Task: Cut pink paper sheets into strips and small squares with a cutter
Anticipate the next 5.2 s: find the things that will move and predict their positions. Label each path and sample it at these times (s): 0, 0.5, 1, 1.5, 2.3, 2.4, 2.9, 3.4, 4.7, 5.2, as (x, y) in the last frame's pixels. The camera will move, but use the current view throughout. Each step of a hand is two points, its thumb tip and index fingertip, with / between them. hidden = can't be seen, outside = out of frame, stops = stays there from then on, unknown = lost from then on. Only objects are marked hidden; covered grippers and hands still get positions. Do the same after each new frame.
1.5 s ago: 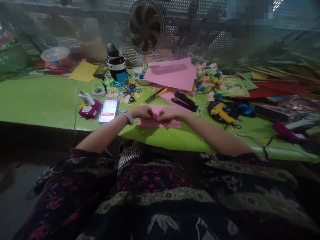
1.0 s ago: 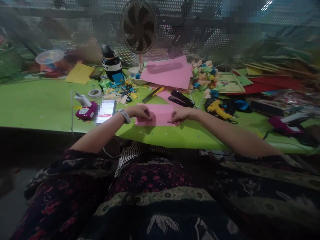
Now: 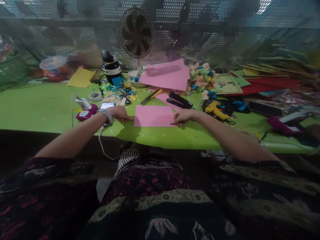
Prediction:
yellow and black cutter: (151, 97) (151, 97) (151, 97) (148, 97) (163, 97) (172, 105) (182, 114) (182, 115) (180, 116) (178, 116)
left hand: (135, 120)/(124, 122) (159, 126)/(160, 113) stops
right hand: (169, 126)/(175, 124) (174, 103)/(174, 103) (152, 97)/(149, 98) (152, 96)/(149, 96) (166, 103)/(166, 100) (176, 111)/(176, 108) (183, 116)/(187, 120) (182, 117)/(186, 120) (180, 121)/(175, 117) (177, 121)/(173, 117)

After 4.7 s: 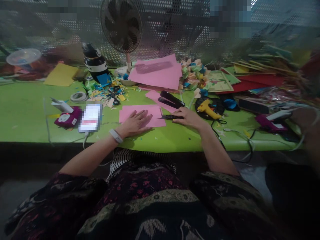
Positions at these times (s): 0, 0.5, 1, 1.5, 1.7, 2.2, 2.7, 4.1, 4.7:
yellow and black cutter: (171, 117) (170, 118) (167, 118) (164, 119) (165, 118) (167, 118) (162, 118) (155, 120) (155, 119)
left hand: (151, 128)/(152, 115) (152, 128)/(152, 115) (151, 128)/(150, 114) (151, 128)/(150, 114) (153, 127)/(152, 115) (143, 127)/(144, 113) unknown
right hand: (172, 121)/(168, 117) (169, 121)/(165, 117) (166, 122)/(164, 118) (163, 122)/(161, 118) (165, 121)/(162, 118) (168, 120)/(163, 117) (164, 120)/(159, 117) (158, 123)/(154, 120) (158, 121)/(155, 119)

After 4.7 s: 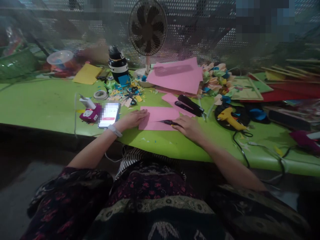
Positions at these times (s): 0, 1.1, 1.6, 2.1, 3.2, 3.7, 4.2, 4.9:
pink paper strip: hidden hidden hidden hidden (156, 111) (158, 112) (161, 93) (178, 104)
yellow and black cutter: (170, 123) (163, 123) (159, 123) (154, 122) (151, 99) (158, 101) stops
black stapler: (189, 105) (189, 105) (189, 105) (189, 105) (189, 105) (188, 105) (191, 103) (194, 99)
left hand: (143, 117)/(150, 113) (143, 118)/(149, 112) (140, 118)/(150, 109) (139, 117)/(149, 109) (146, 118)/(148, 108) (145, 113)/(145, 110) (147, 91)/(144, 91) (169, 97)/(169, 95)
right hand: (172, 125)/(170, 123) (166, 126)/(163, 123) (162, 125)/(160, 123) (157, 125)/(155, 123) (153, 102)/(152, 100) (179, 102)/(178, 95) (189, 104)/(189, 100) (193, 103)/(192, 97)

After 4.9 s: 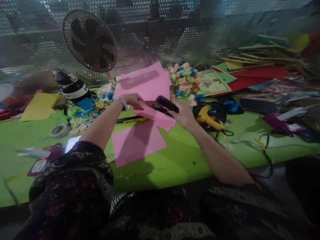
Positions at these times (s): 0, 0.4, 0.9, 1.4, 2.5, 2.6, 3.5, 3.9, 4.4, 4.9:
folded pink paper sheet: (138, 143) (138, 143) (137, 142) (141, 137) (140, 137) (140, 138) (142, 126) (141, 123) stops
black stapler: (167, 107) (164, 111) stops
left hand: (143, 109)/(143, 107) (147, 107)/(150, 102) (139, 120)/(140, 108) (135, 155)/(141, 137) (137, 138)/(130, 130) (137, 137)/(131, 134) (126, 120)/(127, 119) (123, 118)/(123, 117) stops
right hand: (169, 111)/(166, 104) (165, 114)/(163, 110) (152, 150)/(144, 140) (153, 138)/(144, 134) (150, 134)/(151, 131) (150, 134)/(149, 129) (154, 120)/(157, 116) (154, 120)/(158, 111) (155, 117)/(158, 111) (155, 117)/(158, 111)

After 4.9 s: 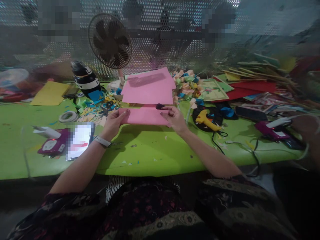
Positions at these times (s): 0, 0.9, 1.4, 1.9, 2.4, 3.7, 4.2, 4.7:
folded pink paper sheet: (146, 117) (143, 130) stops
left hand: (130, 111)/(128, 112) (127, 130)/(120, 131) (127, 127)/(128, 122) (141, 123)/(138, 126) (140, 124)/(137, 123) (133, 134)/(132, 133) (136, 136)/(133, 135) (134, 137)/(132, 136)
right hand: (159, 113)/(162, 109) (157, 127)/(161, 127) (157, 126)/(157, 120) (147, 125)/(149, 126) (152, 124)/(152, 122) (161, 124)/(161, 121) (139, 139)/(142, 138) (149, 139)/(155, 137)

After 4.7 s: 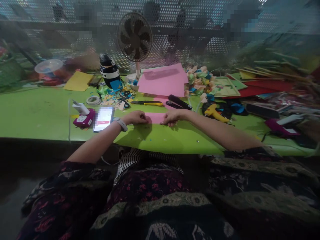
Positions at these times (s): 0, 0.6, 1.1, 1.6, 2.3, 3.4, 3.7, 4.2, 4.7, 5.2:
folded pink paper sheet: (156, 118) (154, 118) (153, 118) (154, 119) (153, 120) (156, 106) (155, 115) (152, 120) (151, 115) (153, 111)
yellow and black cutter: (148, 103) (148, 103) (148, 103) (148, 103) (148, 103) (148, 103) (148, 103) (152, 102) (154, 97) (183, 108)
left hand: (147, 123)/(144, 122) (171, 124)/(160, 126) (138, 126)/(125, 126) (136, 125)/(124, 124) (130, 123)/(122, 119) (149, 94)/(148, 96) (148, 103)/(148, 97) (144, 114)/(145, 111) (145, 109)/(145, 109) (144, 105)/(144, 104)
right hand: (160, 126)/(166, 124) (169, 127)/(178, 124) (170, 126)/(178, 124) (175, 124)/(182, 122) (162, 124)/(162, 115) (163, 113)/(167, 115) (165, 118)/(166, 120) (159, 105)/(157, 103) (156, 104)/(157, 100) (185, 114)/(184, 111)

